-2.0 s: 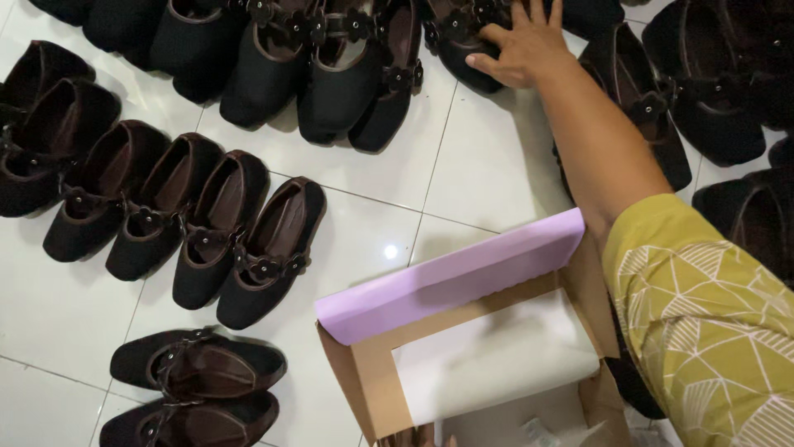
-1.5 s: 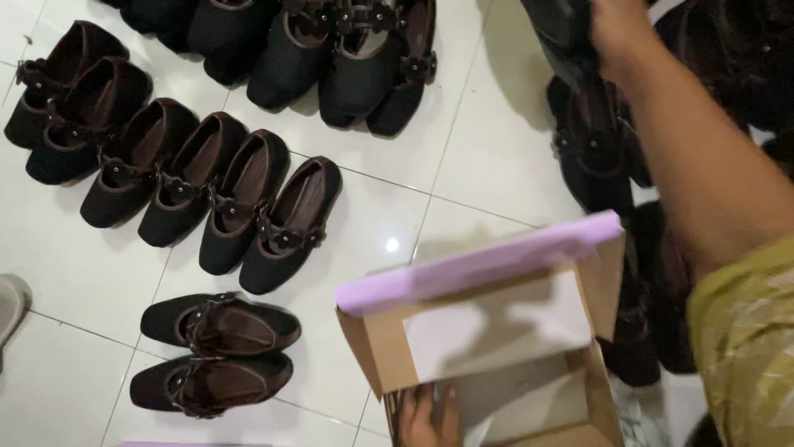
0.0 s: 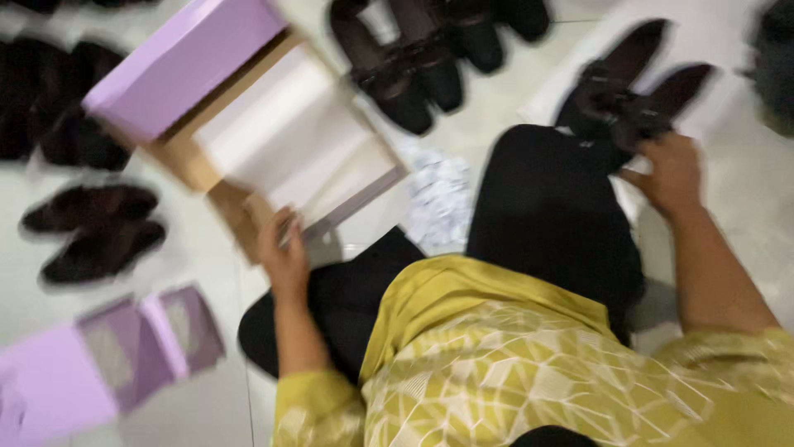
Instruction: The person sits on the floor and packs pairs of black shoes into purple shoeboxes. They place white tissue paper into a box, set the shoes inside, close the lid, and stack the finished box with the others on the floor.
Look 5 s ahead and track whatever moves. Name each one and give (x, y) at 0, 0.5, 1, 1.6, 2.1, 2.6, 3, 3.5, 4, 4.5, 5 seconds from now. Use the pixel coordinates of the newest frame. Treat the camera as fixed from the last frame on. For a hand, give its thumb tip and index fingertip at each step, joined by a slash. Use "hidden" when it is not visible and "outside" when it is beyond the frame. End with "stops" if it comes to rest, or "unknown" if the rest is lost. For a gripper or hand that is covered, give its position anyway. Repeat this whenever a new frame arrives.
purple shoebox: (254, 143) (294, 159) (310, 167) (312, 168) (311, 173) (311, 175) (321, 173) (286, 160) (309, 179) stops
black flower-strap shoe: (655, 114) (540, 56) (331, 197) (354, 211) (340, 218) (344, 216) (328, 205) (328, 205) (334, 228) (338, 224) (389, 201)
white tissue paper: (295, 143) (296, 160) (287, 154) (291, 159) (295, 168) (293, 174) (322, 177) (320, 179) (299, 171) (296, 183) (325, 190)
left hand: (296, 221)/(289, 211) (330, 244)/(325, 222) (338, 250)/(344, 236) (342, 245)/(345, 237) (346, 250)/(343, 247) (328, 243)/(328, 238) (312, 219)/(312, 222) (309, 221)/(305, 225) (349, 253)/(345, 255) (343, 264)/(344, 262) (317, 205)/(310, 202)
right hand: (618, 175)/(634, 150) (551, 61)/(540, 54) (286, 186)/(306, 174) (320, 219)/(332, 208) (384, 205)/(376, 183) (386, 195)/(382, 184) (373, 186)/(381, 182) (406, 151)/(405, 135) (363, 213)/(355, 194) (364, 210)/(360, 203) (360, 202)/(366, 201)

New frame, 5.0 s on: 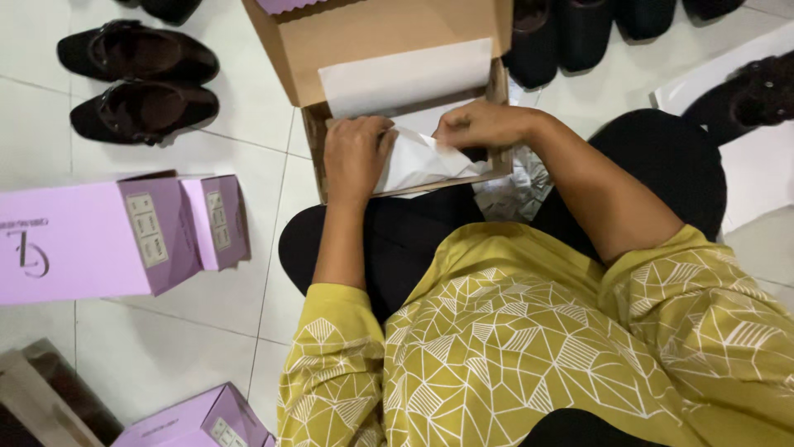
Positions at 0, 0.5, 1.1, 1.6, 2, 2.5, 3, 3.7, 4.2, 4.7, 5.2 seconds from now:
purple shoebox: (397, 99) (393, 100) (398, 97) (398, 90) (390, 83) (372, 62) (376, 60) (403, 95) (395, 88) (403, 91) (388, 54)
black flower-strap shoe: (469, 151) (282, 125) stops
black flower-strap shoe: (751, 93) (751, 93) (751, 93) (751, 93) (751, 93) (751, 93) (750, 94) (432, 125) (382, 129) (359, 64) (359, 64)
white tissue paper: (409, 118) (415, 132) (408, 140) (416, 134) (427, 121) (462, 131) (441, 130) (402, 108) (373, 165) (357, 96) (357, 96)
left hand: (395, 132)/(388, 126) (358, 185)/(345, 165) (323, 142)/(333, 120) (366, 116)/(401, 99) (370, 127)/(382, 106) (398, 144)/(393, 93) (347, 89)/(368, 61) (344, 70)/(340, 26) (343, 90)/(345, 79) (312, 81)/(302, 64) (185, 35)/(255, 21)
right hand: (439, 143)/(439, 143) (466, 172)/(464, 153) (465, 123)/(475, 122) (414, 212)/(404, 167) (386, 178)/(389, 148) (456, 135)/(462, 77) (700, 106)/(716, 120) (495, 105)/(483, 88) (425, 121)/(398, 99) (526, 10)/outside outside

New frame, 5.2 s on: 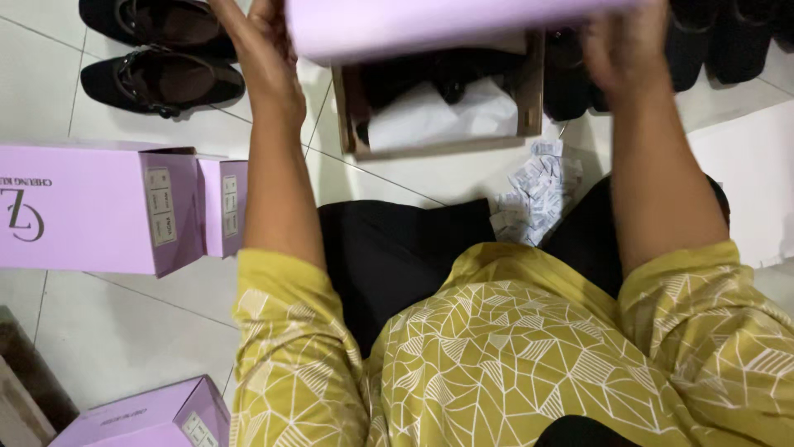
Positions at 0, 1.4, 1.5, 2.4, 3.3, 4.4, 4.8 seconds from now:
purple shoebox: (434, 62) (452, 82) (442, 91) (395, 53) (382, 71) (380, 81) (381, 85)
left hand: (229, 7)/(299, 7) (326, 73)/(322, 35) (319, 95)/(320, 44) (247, 30)/(227, 11) (480, 69)/(467, 70) (459, 105)/(460, 103) (467, 108)/(467, 105)
right hand: outside (544, 54)/(552, 7) (539, 79)/(545, 19) (515, 44)/(520, 26) (482, 91)/(479, 89) (472, 110)/(477, 109) (479, 111)/(486, 112)

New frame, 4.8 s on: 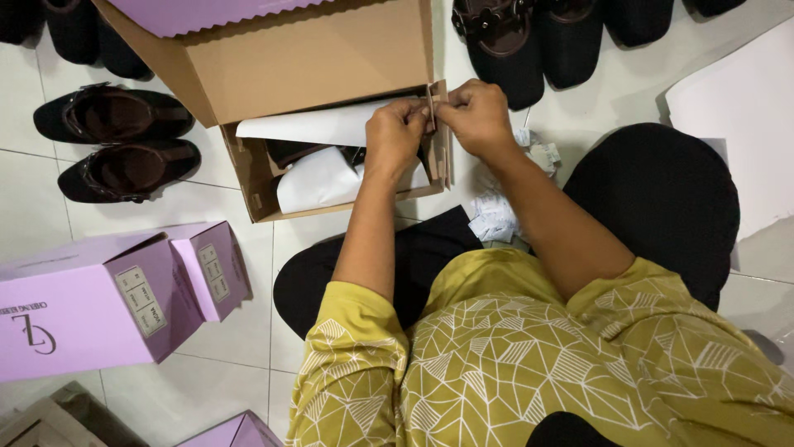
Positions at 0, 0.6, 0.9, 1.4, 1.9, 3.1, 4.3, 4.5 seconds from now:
purple shoebox: (325, 114) (324, 114) (323, 115) (329, 104) (332, 178) (341, 149) (327, 111) (339, 110)
white tissue paper: (323, 164) (323, 164) (323, 164) (341, 148) hidden hidden hidden hidden
left hand: (424, 111)/(425, 105) (431, 113)/(414, 90) (432, 115)/(416, 85) (350, 133)/(322, 112) (295, 254)/(281, 234) (235, 146)/(211, 105) (249, 123)/(238, 136) (261, 134)/(260, 132)
right hand: (439, 108)/(449, 105) (444, 101)/(442, 103) (440, 104)/(444, 107) outside (442, 106)/(437, 101) (442, 86)/(422, 37) (402, 53)/(403, 36) (426, 20)/(422, 26)

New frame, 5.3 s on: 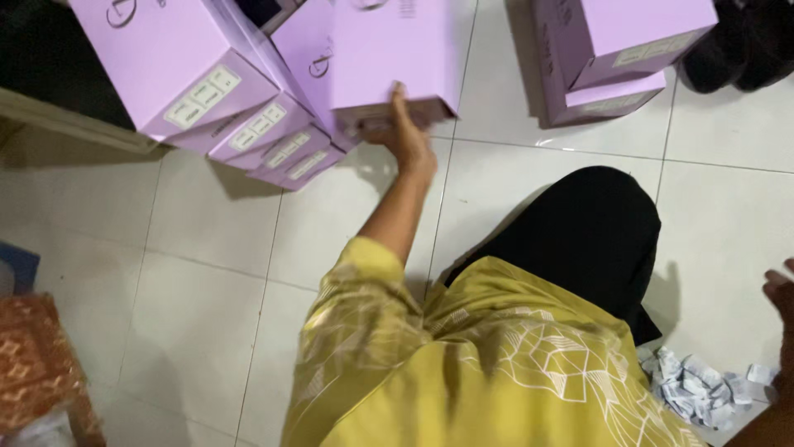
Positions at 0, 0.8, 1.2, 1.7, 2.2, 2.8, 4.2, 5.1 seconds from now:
purple shoebox: (391, 60) (311, 58) (311, 58) (305, 65) (320, 87) (320, 87) (320, 87) hidden
purple shoebox: (627, 31) (627, 31) (627, 31) (627, 31) (627, 31) (627, 31) outside outside
left hand: (400, 93)/(364, 122) (439, 114)/(415, 83) (398, 85)/(396, 81) (395, 99)/(389, 104) (508, 201)/(523, 176) (645, 180)/(663, 160) (569, 100)/(606, 39) (660, 232)/(677, 207)

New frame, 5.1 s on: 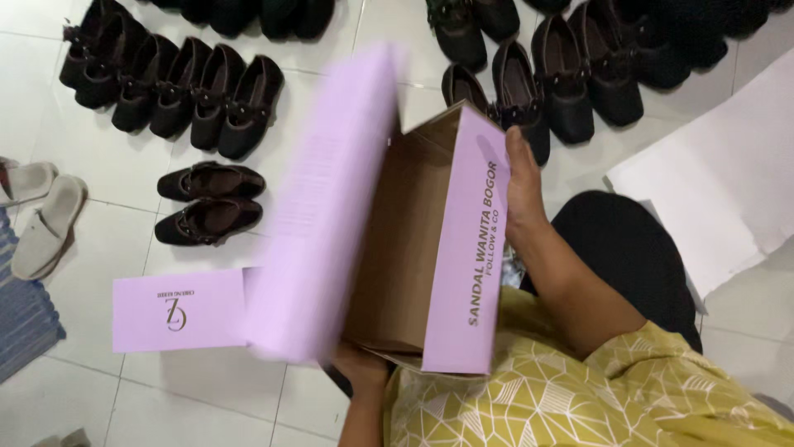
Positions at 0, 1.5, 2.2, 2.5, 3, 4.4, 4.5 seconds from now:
purple shoebox: (403, 230) (468, 167) (744, 220) (714, 237) (736, 257) (776, 278) (774, 272)
left hand: (338, 332)/(328, 290) (347, 210)/(361, 188) (501, 185)/(502, 202) (602, 233)/(600, 215) (740, 286)/(739, 250) (763, 305)/(770, 282) (766, 302)/(769, 274)
right hand: (517, 128)/(483, 132) (675, 194)/(676, 176) outside outside outside outside outside

